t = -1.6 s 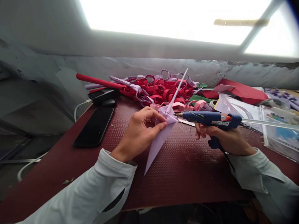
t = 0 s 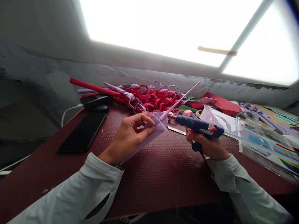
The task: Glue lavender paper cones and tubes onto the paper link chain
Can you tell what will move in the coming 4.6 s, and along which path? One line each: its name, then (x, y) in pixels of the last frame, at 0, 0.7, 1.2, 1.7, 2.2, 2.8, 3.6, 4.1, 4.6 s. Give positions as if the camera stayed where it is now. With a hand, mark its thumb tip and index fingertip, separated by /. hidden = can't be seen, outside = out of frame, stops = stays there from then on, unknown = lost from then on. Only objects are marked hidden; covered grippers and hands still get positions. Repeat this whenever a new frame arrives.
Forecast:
lavender paper cone with thin tube stem: (155, 129) (153, 131) (153, 129) (154, 129) (153, 133) (149, 135) (141, 136) (139, 137) (138, 136)
blue hot glue gun: (199, 127) (190, 138) (191, 136) (197, 133) (210, 125) (204, 128) (197, 133) (196, 134) (201, 118)
left hand: (160, 128)/(155, 127) (161, 133)/(158, 126) (162, 133)/(158, 125) (161, 133)/(157, 125) (162, 132)/(151, 111) (157, 125)/(148, 119) (150, 120)/(145, 123) (148, 117)/(143, 122) (144, 115)/(141, 122)
right hand: (186, 133)/(190, 136) (182, 143)/(185, 145) (184, 140)/(185, 145) (187, 137)/(189, 142) (192, 129)/(193, 131) (190, 131)/(192, 130) (187, 135)/(189, 139) (186, 135)/(191, 140) (193, 122)/(196, 123)

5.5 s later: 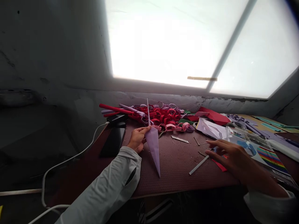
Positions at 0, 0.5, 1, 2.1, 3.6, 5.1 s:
lavender paper cone with thin tube stem: (153, 139) (152, 139) (153, 135) (150, 132) (152, 133) (151, 137)
left hand: (153, 126)/(151, 128) (150, 127)/(149, 128) (147, 124)/(146, 125) (146, 121)/(144, 123) (154, 128)/(148, 128) (158, 134)/(155, 125)

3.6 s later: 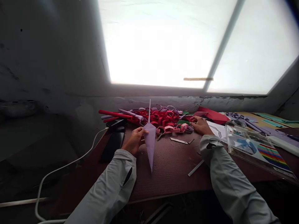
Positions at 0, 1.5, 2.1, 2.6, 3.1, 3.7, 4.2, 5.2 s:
lavender paper cone with thin tube stem: (150, 137) (149, 141) (157, 143) (159, 146) (159, 146) (152, 137) (132, 127) (149, 105)
pink paper link chain: (178, 128) (177, 127) (174, 135) (175, 134) (175, 134) (173, 135) (166, 141) (165, 140)
left hand: (151, 132)/(146, 132) (155, 137)/(153, 128) (163, 140)/(159, 131) (165, 142)/(161, 134) (165, 143)/(161, 134) (153, 128)/(158, 126) (159, 128)/(162, 131) (162, 128)/(161, 119)
right hand: (188, 122)/(188, 121) (190, 117)/(189, 116) (183, 120)/(184, 120) (182, 121)/(184, 123) (179, 123)/(183, 124) (179, 124)/(178, 120) (166, 133)/(164, 129) (165, 134)/(166, 138)

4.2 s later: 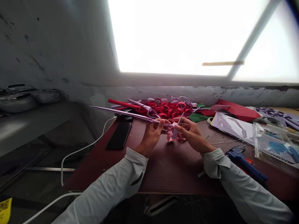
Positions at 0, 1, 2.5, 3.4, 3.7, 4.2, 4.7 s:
lavender paper cone with thin tube stem: (138, 116) (157, 93) (161, 95) (173, 95) (177, 96) (174, 93) (159, 97)
left hand: (168, 120)/(170, 124) (171, 120)/(171, 110) (170, 125)/(169, 126) (180, 126)/(179, 128) (182, 126)/(178, 130) (177, 126)/(174, 125) (176, 125)/(172, 125)
right hand: (176, 126)/(173, 121) (173, 127)/(174, 132) (174, 126)/(176, 130) (177, 126)/(179, 131) (176, 128)/(178, 132) (175, 129)/(179, 132) (181, 128)/(176, 121)

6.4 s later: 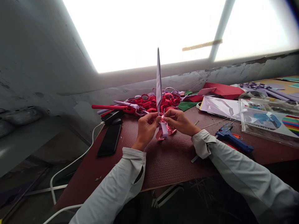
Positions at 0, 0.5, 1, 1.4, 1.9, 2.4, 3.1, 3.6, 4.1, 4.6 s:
lavender paper cone with thin tube stem: (159, 89) (167, 94) (170, 94) (163, 91) (175, 87) (172, 87) (176, 89) (188, 89) (190, 92) (185, 91)
left hand: (164, 118)/(162, 114) (163, 120)/(163, 113) (163, 119)/(164, 116) (162, 118)/(163, 119) (163, 119)/(163, 117) (164, 119)/(164, 119) (166, 122)/(169, 120) (170, 125)/(168, 116) (168, 125)/(164, 119) (170, 125)/(164, 120)
right hand: (162, 119)/(166, 119) (165, 120)/(164, 119) (164, 119)/(159, 120) (161, 118)/(161, 121) (163, 119)/(164, 121) (163, 121)/(165, 121) (165, 122)/(165, 117) (167, 116)/(168, 113) (166, 115)/(166, 115) (164, 119)/(164, 116)

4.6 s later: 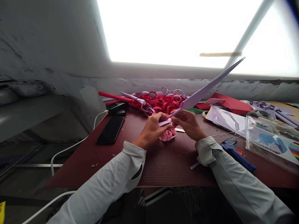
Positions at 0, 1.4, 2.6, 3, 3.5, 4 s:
lavender paper cone with thin tube stem: (199, 96) (191, 91) (155, 90) (155, 90) (157, 90) (164, 91)
pink paper link chain: (168, 133) (169, 137) (172, 139) stops
left hand: (175, 127)/(169, 120) (179, 125)/(174, 120) (169, 116)/(167, 116) (166, 114)/(164, 113) (168, 115)/(165, 114) (169, 118)/(168, 118)
right hand: (172, 119)/(171, 116) (173, 116)/(172, 119) (173, 119)/(169, 121) (167, 121)/(166, 120) (167, 120)/(164, 119) (166, 123)/(165, 123)

